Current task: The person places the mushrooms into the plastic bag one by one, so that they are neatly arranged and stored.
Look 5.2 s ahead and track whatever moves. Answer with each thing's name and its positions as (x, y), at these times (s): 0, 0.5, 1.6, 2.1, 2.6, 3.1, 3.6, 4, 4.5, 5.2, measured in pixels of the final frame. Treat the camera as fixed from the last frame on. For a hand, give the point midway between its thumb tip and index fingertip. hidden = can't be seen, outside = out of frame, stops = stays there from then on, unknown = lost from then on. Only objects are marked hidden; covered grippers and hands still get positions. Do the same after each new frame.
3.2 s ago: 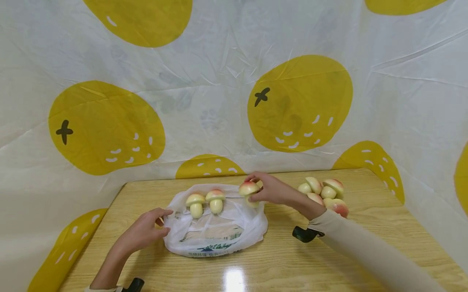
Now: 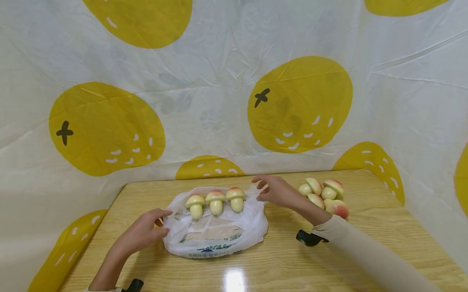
cream mushroom with red-tipped cap: (314, 203) (314, 203) (314, 203) (314, 203) (310, 205) (309, 208) (306, 207) (303, 207) (301, 207) (299, 208)
right hand: (259, 191) (274, 193) (305, 197) (308, 199) (311, 200) (309, 201) (308, 203) (305, 202) (303, 204) (300, 205)

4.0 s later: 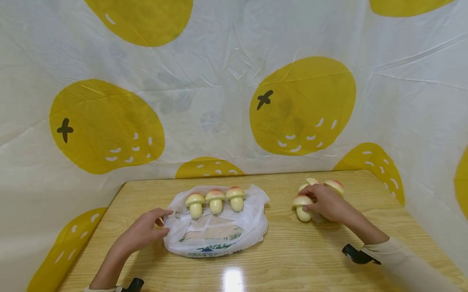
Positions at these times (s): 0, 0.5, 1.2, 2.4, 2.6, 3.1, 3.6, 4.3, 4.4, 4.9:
cream mushroom with red-tipped cap: (303, 208) (301, 208) (299, 208) (295, 201) (290, 198) (273, 194) (260, 191) (256, 196) stops
right hand: (305, 203) (303, 205) (301, 206) (295, 199) (291, 196) (275, 191) (261, 189) (258, 192) stops

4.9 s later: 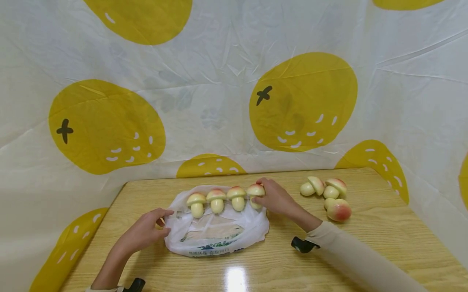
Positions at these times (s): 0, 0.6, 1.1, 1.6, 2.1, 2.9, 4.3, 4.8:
cream mushroom with red-tipped cap: (313, 187) (313, 187) (313, 187) (313, 187) (313, 187) (313, 187) (305, 191) (303, 192)
right hand: (259, 192) (260, 194) (267, 191) (278, 188) (290, 184) (306, 180) (308, 188) (304, 188)

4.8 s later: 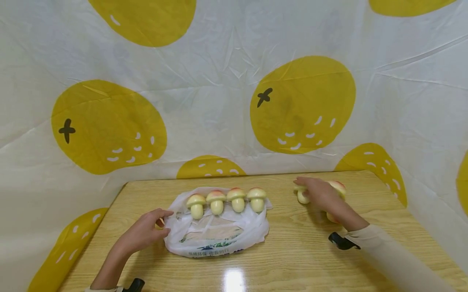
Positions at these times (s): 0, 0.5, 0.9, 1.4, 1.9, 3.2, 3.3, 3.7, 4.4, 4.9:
cream mushroom with red-tipped cap: (303, 193) (301, 193) (301, 196) (300, 198) (294, 195) (267, 194) (264, 194) (250, 195) (229, 201) (217, 208)
right hand: (304, 189) (304, 190) (301, 194) (300, 195) (295, 191) (268, 191) (266, 191) (252, 192) (229, 199) (216, 207)

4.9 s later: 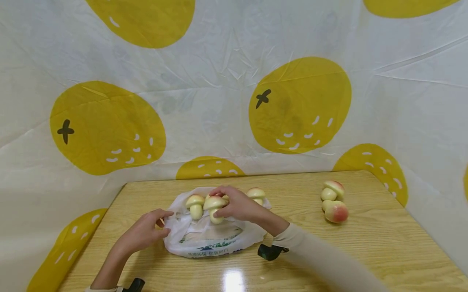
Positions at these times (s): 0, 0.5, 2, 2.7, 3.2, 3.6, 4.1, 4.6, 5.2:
cream mushroom with red-tipped cap: (216, 208) (204, 215) (192, 229) stops
right hand: (215, 207) (204, 214) (201, 225) (212, 222) (228, 219) (242, 211) (260, 202) (280, 194) (304, 182)

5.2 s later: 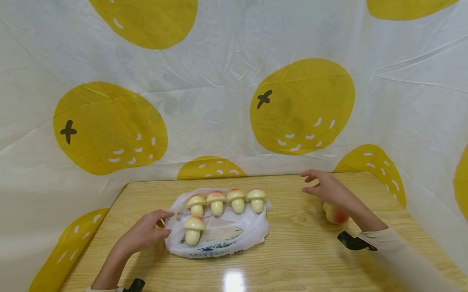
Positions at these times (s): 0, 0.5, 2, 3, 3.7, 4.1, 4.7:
cream mushroom with red-tipped cap: (333, 192) (333, 192) (330, 191) (318, 183) (297, 185) (285, 187) (263, 195)
right hand: (305, 183) (321, 184) (333, 190) (318, 180) (300, 182) (287, 185) (265, 192)

